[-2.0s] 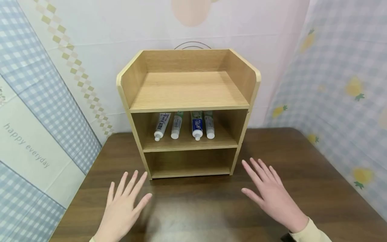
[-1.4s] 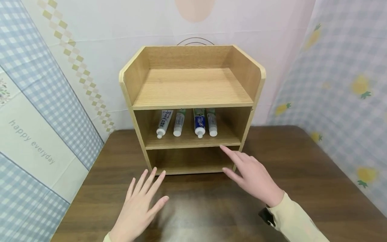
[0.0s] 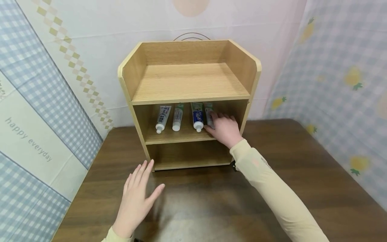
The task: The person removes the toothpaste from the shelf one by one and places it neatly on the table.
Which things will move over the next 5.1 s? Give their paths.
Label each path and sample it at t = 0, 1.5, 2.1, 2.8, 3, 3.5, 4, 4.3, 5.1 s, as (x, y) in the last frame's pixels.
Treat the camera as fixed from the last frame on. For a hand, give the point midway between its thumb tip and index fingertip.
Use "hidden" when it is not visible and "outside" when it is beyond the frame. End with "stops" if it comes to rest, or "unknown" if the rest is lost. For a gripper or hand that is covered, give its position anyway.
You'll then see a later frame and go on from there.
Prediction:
white and green toothpaste tube: (209, 114) (209, 112) (210, 115) (214, 119) (217, 121) (223, 127) (230, 134) (233, 134) (264, 160)
left hand: (160, 173) (149, 157) (150, 154) (150, 154) (150, 153) (150, 152) (152, 152) stops
right hand: (209, 120) (211, 117) (214, 121) (221, 124) (225, 126) (232, 131) (244, 140) (249, 143) (289, 170)

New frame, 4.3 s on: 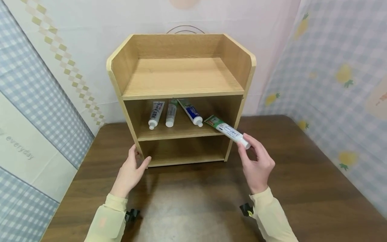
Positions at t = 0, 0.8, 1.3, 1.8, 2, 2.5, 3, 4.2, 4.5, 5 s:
white and green toothpaste tube: (227, 130) (257, 157) (282, 159) (283, 149) (285, 148) (287, 150) (289, 155) (283, 153) (282, 153) (279, 164)
right hand: (243, 140) (281, 167) (300, 168) (296, 157) (297, 154) (299, 154) (298, 162) (286, 163) (286, 164) (267, 158)

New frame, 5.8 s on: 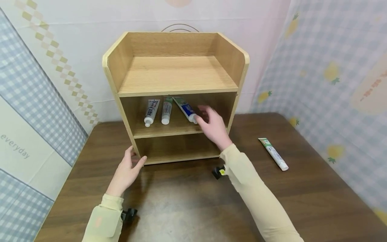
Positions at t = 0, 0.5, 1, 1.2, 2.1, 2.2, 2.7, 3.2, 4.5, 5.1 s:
blue and green toothpaste tube: (186, 109) (184, 108) (185, 109) (185, 110) (193, 118) (194, 119) (197, 120) (211, 128) (269, 151) (265, 151)
right hand: (198, 111) (188, 109) (189, 113) (190, 114) (198, 119) (199, 120) (204, 122) (222, 132) (281, 156) (274, 153)

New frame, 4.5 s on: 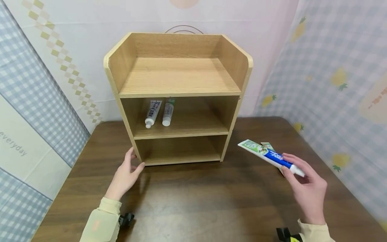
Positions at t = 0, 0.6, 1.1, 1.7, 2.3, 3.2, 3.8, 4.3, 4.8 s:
blue and green toothpaste tube: (271, 157) (267, 157) (265, 155) (261, 164) (259, 159) (259, 156) (258, 154) (261, 161) (261, 161)
right hand: (284, 162) (277, 159) (272, 155) (266, 167) (262, 168) (262, 166) (257, 159) (242, 158) (209, 158)

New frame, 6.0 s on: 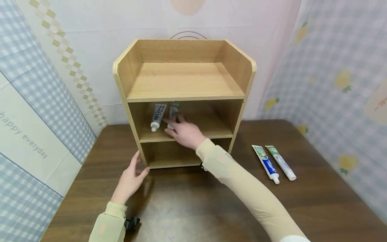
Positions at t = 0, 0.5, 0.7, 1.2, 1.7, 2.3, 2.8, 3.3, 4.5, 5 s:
grey-white and green toothpaste tube: (173, 114) (173, 113) (173, 112) (173, 119) (174, 124) (176, 131) (181, 133) (199, 131) (265, 152) (254, 155)
right hand: (166, 125) (167, 121) (167, 120) (172, 128) (173, 136) (177, 139) (184, 142) (204, 142) (270, 160) (258, 159)

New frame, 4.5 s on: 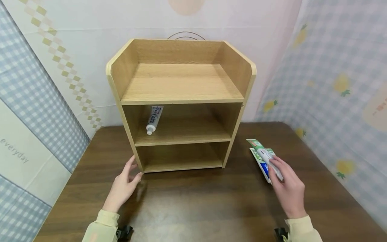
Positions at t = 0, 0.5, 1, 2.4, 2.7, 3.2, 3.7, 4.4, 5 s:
grey-white and green toothpaste tube: (265, 157) (254, 159) (247, 163) (244, 163) stops
right hand: (270, 164) (256, 162) (250, 170) (245, 169) (243, 166) (220, 156) (189, 136) (158, 125) (151, 123)

